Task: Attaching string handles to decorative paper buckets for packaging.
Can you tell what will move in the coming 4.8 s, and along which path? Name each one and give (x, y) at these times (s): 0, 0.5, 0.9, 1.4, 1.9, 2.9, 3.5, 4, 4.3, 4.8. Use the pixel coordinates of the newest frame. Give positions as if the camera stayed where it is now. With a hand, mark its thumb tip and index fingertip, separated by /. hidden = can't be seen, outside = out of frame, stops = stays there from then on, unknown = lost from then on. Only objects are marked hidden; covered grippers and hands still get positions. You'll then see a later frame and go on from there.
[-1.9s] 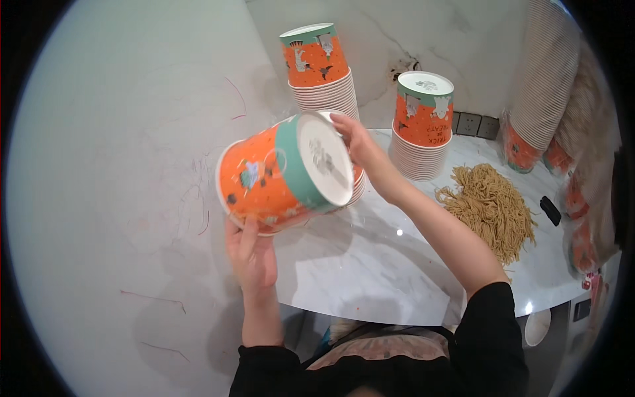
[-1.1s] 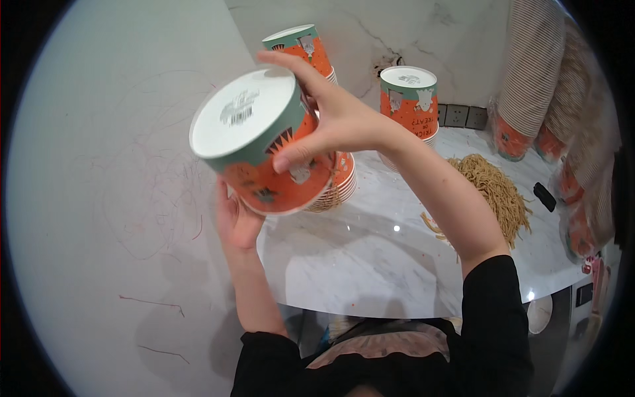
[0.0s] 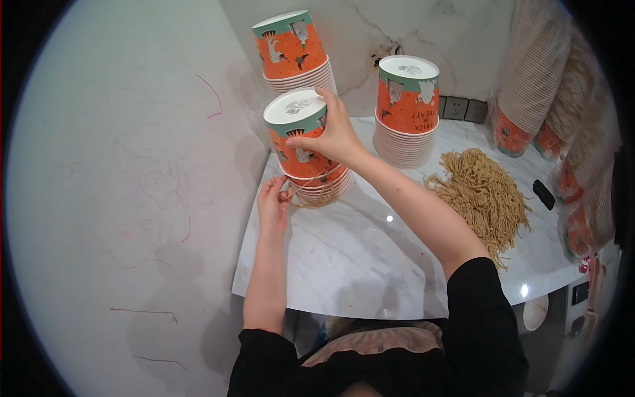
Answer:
orange and green paper bucket: (408, 95) (404, 97) (408, 93) (400, 53) (392, 200) (395, 194) (419, 216) stops
piece of tan string: hidden hidden hidden hidden hidden (511, 155) (441, 208) (451, 190) (453, 189) (457, 188)
left hand: (276, 178)/(278, 178) (306, 182)/(262, 166) (330, 196)/(268, 176) (333, 199)/(260, 182) (368, 242)/(373, 233) (372, 244)/(386, 238) (390, 237)/(396, 222) (418, 200)/(422, 209) (438, 176)/(431, 200) (435, 173)/(432, 195)
right hand: (289, 145)/(320, 89) (406, 85)/(415, 71) (406, 79)/(414, 70) (432, 89)/(444, 79) (477, 182)/(478, 174) (507, 142)/(500, 122) (477, 177)/(449, 188) (493, 171)/(480, 171) (472, 179)/(472, 168) (449, 190)/(442, 186)

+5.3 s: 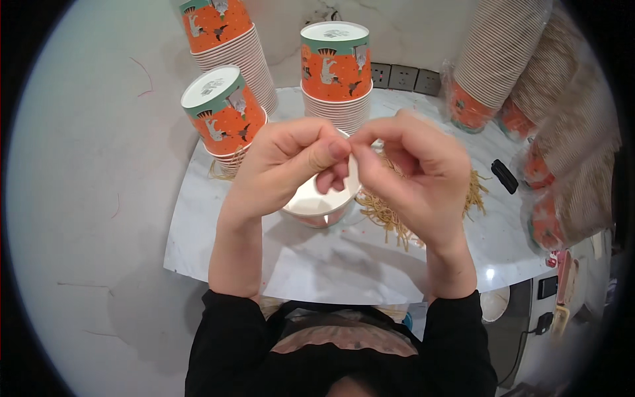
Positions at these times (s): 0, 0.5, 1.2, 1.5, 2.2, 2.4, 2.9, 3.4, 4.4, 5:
orange and green paper bucket: (319, 191) (327, 167) (347, 126) (339, 132) (342, 207) (349, 221) (364, 224) (337, 259) (336, 242) (331, 252)
piece of tan string: (351, 149) (376, 158) (367, 131) (354, 141) (360, 143) (357, 150) (336, 174) (318, 194) (302, 174) (297, 175)
left hand: (344, 145)/(346, 163) (341, 170)/(345, 146) (369, 167)/(366, 117) (362, 170)/(368, 119) (344, 155)/(336, 151) (346, 173)/(337, 167) (346, 141)/(338, 145) (318, 165)/(347, 175) (300, 174)/(307, 151) (298, 172)/(305, 150)
right hand: (362, 155)/(365, 141) (396, 162)/(392, 155) (381, 145)/(389, 128) (384, 145)/(389, 125) (383, 142)/(381, 135) (371, 152)/(369, 149) (359, 157)/(358, 153) (323, 193)/(318, 186) (325, 168)/(323, 159) (312, 188)/(312, 182)

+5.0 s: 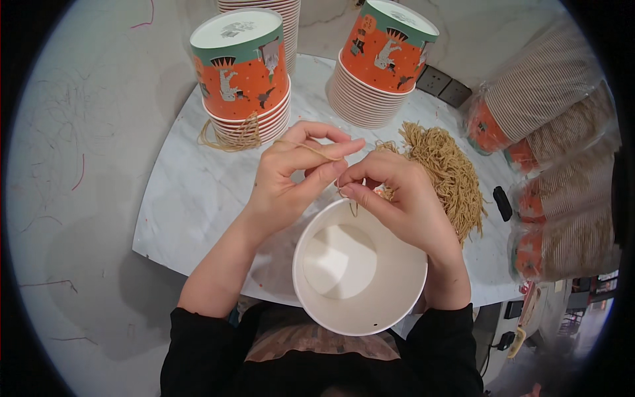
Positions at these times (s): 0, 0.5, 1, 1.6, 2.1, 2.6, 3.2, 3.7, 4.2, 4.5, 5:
orange and green paper bucket: (360, 266) (360, 266) (361, 266) (360, 266) (361, 267) (359, 267) (359, 268) (360, 267) (362, 266) (361, 262) (362, 252)
piece of tan string: (335, 169) (342, 175) (349, 173) (349, 174) (360, 186) (349, 179) (356, 185) (362, 190) (351, 179) (353, 177) (356, 171)
left hand: (338, 166)/(354, 142) (337, 172)/(350, 155) (341, 174)/(348, 165) (347, 183)/(347, 177) (345, 186)/(344, 179) (342, 180)/(341, 173) (345, 193)/(346, 186) (343, 195)/(345, 187) (340, 181)/(339, 172) (342, 181)/(341, 173) (344, 177)/(336, 168)
right hand: (353, 190)/(352, 181) (358, 180)/(355, 168) (356, 172)/(364, 166) (355, 177)/(359, 170) (382, 153)/(383, 145) (362, 187)/(367, 170) (364, 181)/(368, 173) (379, 165)/(381, 160) (367, 181)/(376, 172) (372, 173)/(377, 164) (375, 169)/(380, 159)

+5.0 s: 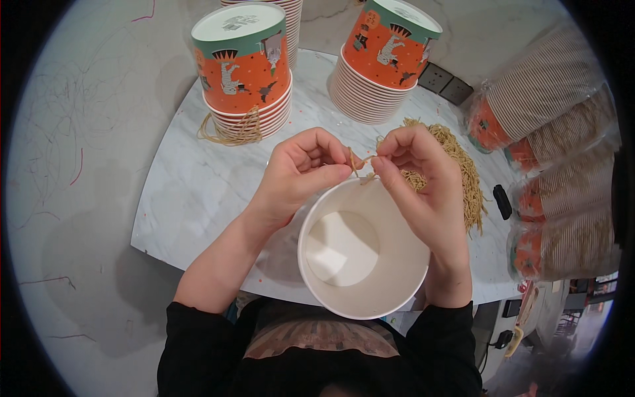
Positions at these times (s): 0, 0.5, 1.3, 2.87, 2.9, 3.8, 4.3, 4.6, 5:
piece of tan string: (358, 166) (354, 166) (355, 168) (346, 179) (347, 179) (342, 170) (343, 177) (348, 178) (337, 170)
left hand: (346, 172)/(338, 162) (344, 174)/(338, 151) (327, 148)/(352, 150) (337, 175)/(339, 171) (337, 177)/(337, 174) (340, 181)/(351, 172) (337, 175)/(345, 181) (344, 161)/(351, 176) (344, 170)/(347, 168)
right hand: (377, 164)/(383, 154) (381, 176)/(377, 165) (365, 176)/(370, 164) (362, 182)/(364, 172) (361, 182)/(364, 173) (362, 179)/(360, 167) (361, 180)/(350, 163) (367, 185)/(359, 177) (362, 194)/(350, 178)

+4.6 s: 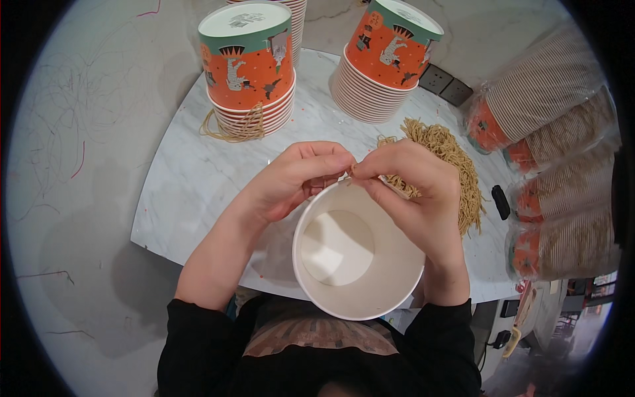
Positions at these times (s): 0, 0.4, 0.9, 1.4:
piece of tan string: (350, 174) (340, 166) (354, 166) (349, 173)
left hand: (347, 157)/(353, 171) (346, 166)/(349, 165) (344, 163)/(345, 158) (338, 173)/(340, 166)
right hand: (369, 181)/(362, 172) (364, 189)/(353, 174) (365, 169)/(362, 159) (363, 172)/(362, 167)

